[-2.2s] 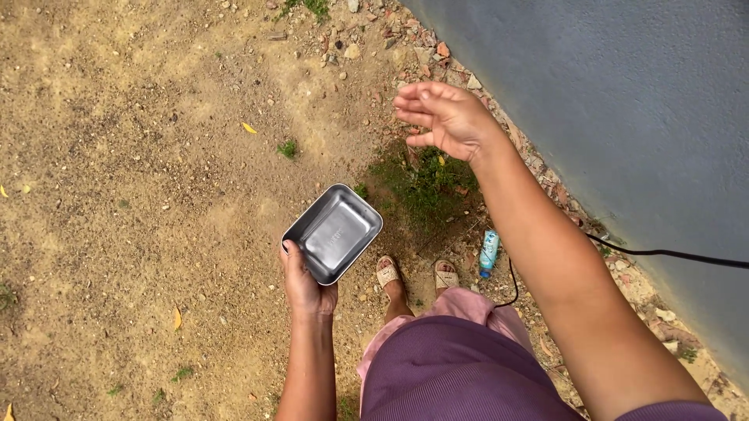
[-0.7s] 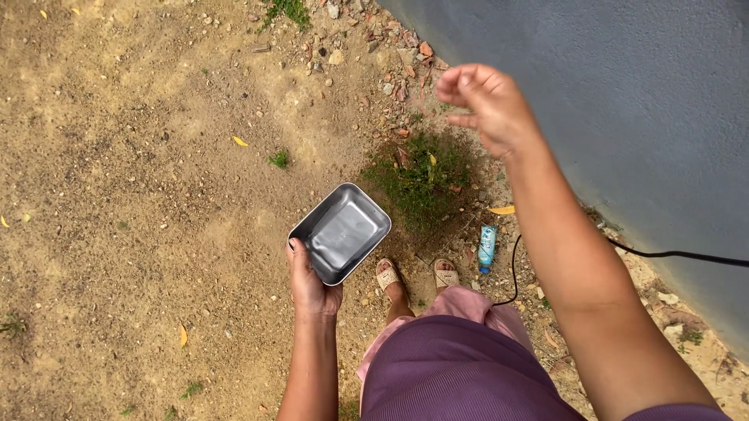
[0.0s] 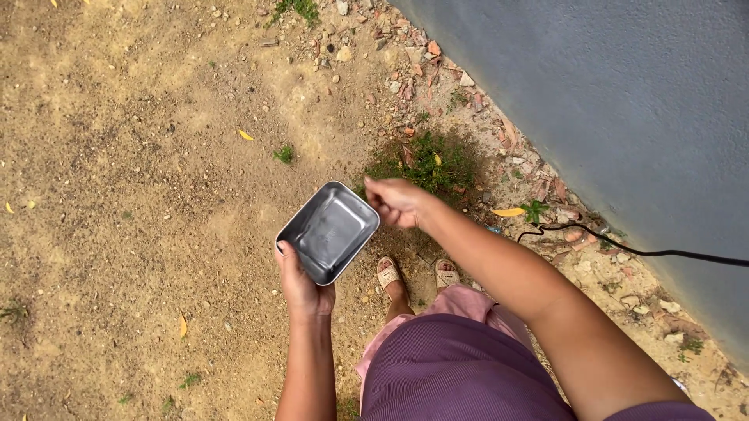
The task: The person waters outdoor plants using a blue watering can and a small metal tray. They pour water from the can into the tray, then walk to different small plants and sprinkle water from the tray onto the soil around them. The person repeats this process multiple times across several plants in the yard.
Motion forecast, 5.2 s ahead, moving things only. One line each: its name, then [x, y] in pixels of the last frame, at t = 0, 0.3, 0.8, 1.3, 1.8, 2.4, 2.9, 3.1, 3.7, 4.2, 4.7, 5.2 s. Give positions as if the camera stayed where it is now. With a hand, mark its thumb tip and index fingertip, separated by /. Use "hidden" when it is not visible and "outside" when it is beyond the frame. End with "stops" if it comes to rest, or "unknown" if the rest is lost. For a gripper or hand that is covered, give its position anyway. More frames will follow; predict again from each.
small metal tray: [328, 233] [316, 241] [326, 242] [331, 241] [321, 251] [348, 243] [342, 239] [343, 240] [357, 233] [351, 227] [348, 232] [354, 233]
left hand: [279, 241]/[285, 227] [269, 251]/[277, 240] [277, 247]/[285, 238] [283, 252]/[285, 236] [275, 259]/[281, 248] [305, 247]/[306, 233] [297, 245]/[301, 235] [296, 248]/[306, 238] [313, 234]/[316, 224] [308, 232]/[307, 219] [302, 234]/[317, 224] [311, 233]/[311, 220]
right hand: [368, 177]/[371, 197] [348, 129]/[334, 135] [391, 146]/[379, 155] [371, 201]/[367, 221] [392, 120]/[371, 125] [404, 186]/[396, 197] [381, 165]/[377, 182] [388, 122]/[369, 124] [424, 149]/[411, 159] [404, 162]/[402, 186] [478, 77]/[451, 79] [417, 187]/[407, 196]

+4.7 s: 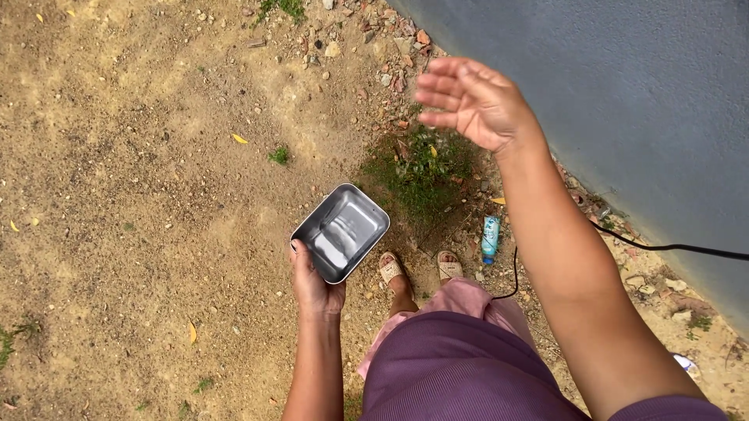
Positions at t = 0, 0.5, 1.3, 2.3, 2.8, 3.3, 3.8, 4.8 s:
small metal tray: [339, 234] [345, 235] [307, 251] [332, 243] [320, 252] [336, 251] [353, 242] [341, 240]
left hand: [293, 239]/[308, 228] [301, 238]/[301, 225] [261, 266]/[268, 256] [287, 255]/[285, 240] [270, 265]/[277, 251] [289, 258]/[292, 245] [316, 251]/[307, 233] [300, 248]/[298, 233]
right hand: [457, 70]/[430, 73] [408, 183]/[399, 193] [350, 116]/[330, 124] [373, 200]/[369, 219] [398, 132]/[375, 133] [438, 135]/[423, 136] [390, 196]/[386, 216] [416, 156]/[402, 162]

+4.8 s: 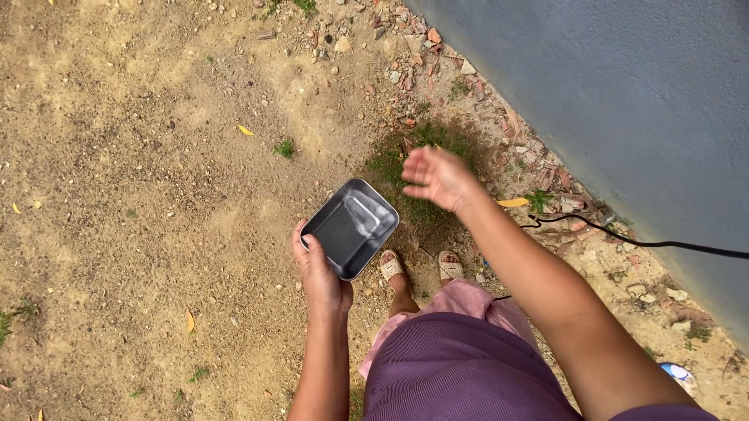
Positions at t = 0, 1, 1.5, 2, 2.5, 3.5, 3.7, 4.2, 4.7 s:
small metal tray: [349, 229] [318, 228] [352, 209] [348, 197] [348, 214] [346, 207] [344, 224] [379, 217] [502, 310]
left hand: [307, 234]/[305, 220] [270, 242]/[284, 227] [317, 215]/[309, 198] [301, 205]/[297, 191] [303, 222]/[307, 210] [311, 218]/[297, 201] [303, 231]/[304, 222] [340, 232]/[370, 220] [488, 289]/[493, 272]
right hand: [426, 148]/[411, 155] [392, 79]/[370, 85] [417, 156]/[402, 162] [394, 135]/[384, 153] [471, 66]/[453, 65] [402, 125]/[391, 136] [454, 67]/[437, 73] [504, 134]/[500, 133] [630, 362]/[628, 340]

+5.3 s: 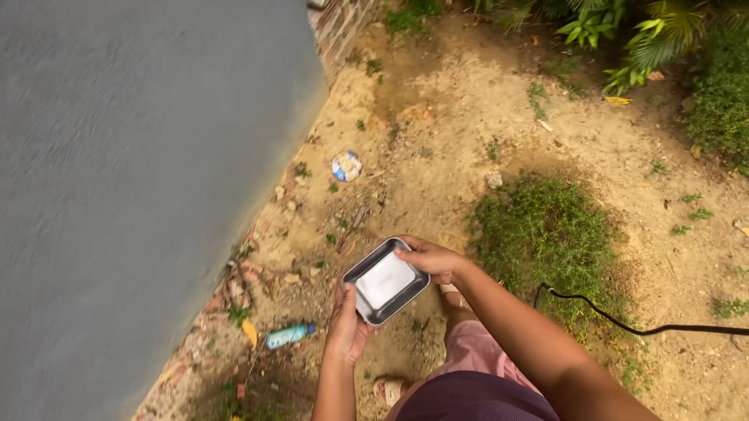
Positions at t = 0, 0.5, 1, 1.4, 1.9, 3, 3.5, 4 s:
small metal tray: [386, 281] [496, 107] outside outside outside outside outside outside
left hand: [347, 284]/[345, 272] [333, 185]/[328, 176] [300, 132]/[279, 144] [344, 22]/[335, 30] outside outside outside outside
right hand: [395, 251]/[387, 246] [518, 96]/[515, 104] outside outside outside outside outside outside

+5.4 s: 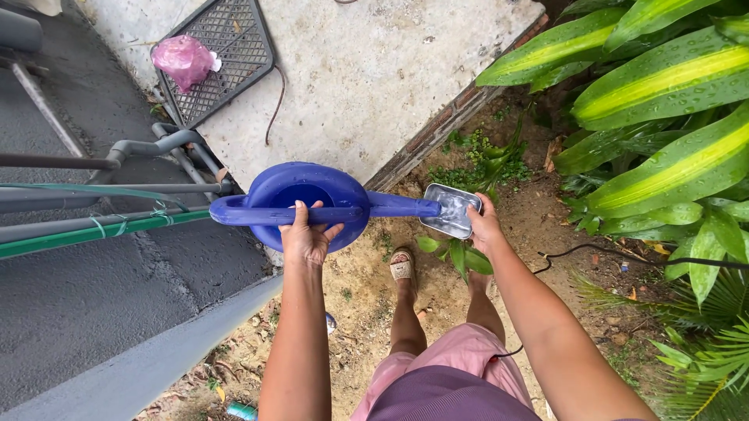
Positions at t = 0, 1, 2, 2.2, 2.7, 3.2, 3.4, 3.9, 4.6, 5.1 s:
small metal tray: [451, 210] [449, 214] [442, 200] [453, 197] [446, 209] [394, 260] [350, 307] outside outside outside
blue watering can: [309, 208] [311, 209] [267, 208] [270, 206] [266, 207] [266, 207] [266, 207] [266, 207] hidden hidden
left hand: [299, 200]/[296, 206] [304, 203]/[300, 211] [210, 205]/[221, 208] [208, 200]/[218, 202] [269, 311]/[267, 310] [311, 371]/[296, 364] [312, 402]/[292, 391] outside outside outside
right hand: [467, 203]/[476, 191] [467, 207]/[474, 194] [464, 190]/[469, 174] [476, 186]/[481, 171] [472, 194]/[468, 185] [414, 241]/[409, 229] [363, 290]/[362, 282] outside outside outside

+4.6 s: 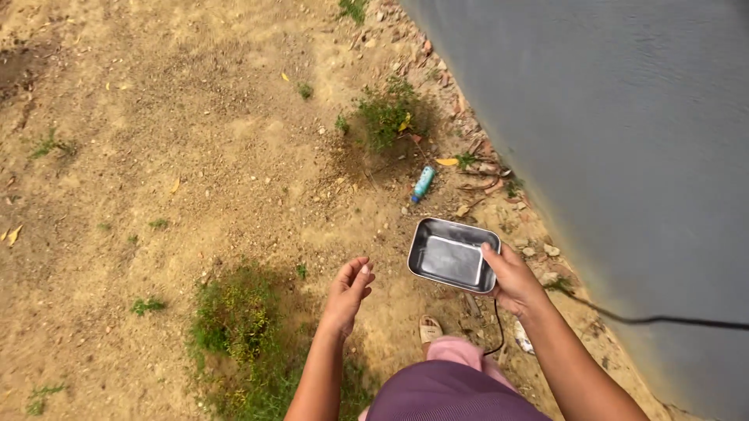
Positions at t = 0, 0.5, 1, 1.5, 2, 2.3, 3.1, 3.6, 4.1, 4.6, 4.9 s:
small metal tray: [454, 255] [371, 164] [322, 75] [292, 28] [304, 3] outside outside outside outside [306, 0] [313, 0]
left hand: [366, 266]/[366, 257] [331, 149]/[341, 150] [299, 68]/[304, 53] [273, 26]/[273, 16] [288, 4]/outside outside outside outside outside [294, 3]/outside [302, 4]/outside
right hand: [484, 242]/[481, 240] [392, 145]/[395, 152] [349, 60]/[350, 70] [374, 11]/[379, 15] [346, 5]/[338, 16] outside outside outside outside outside outside/[339, 7]

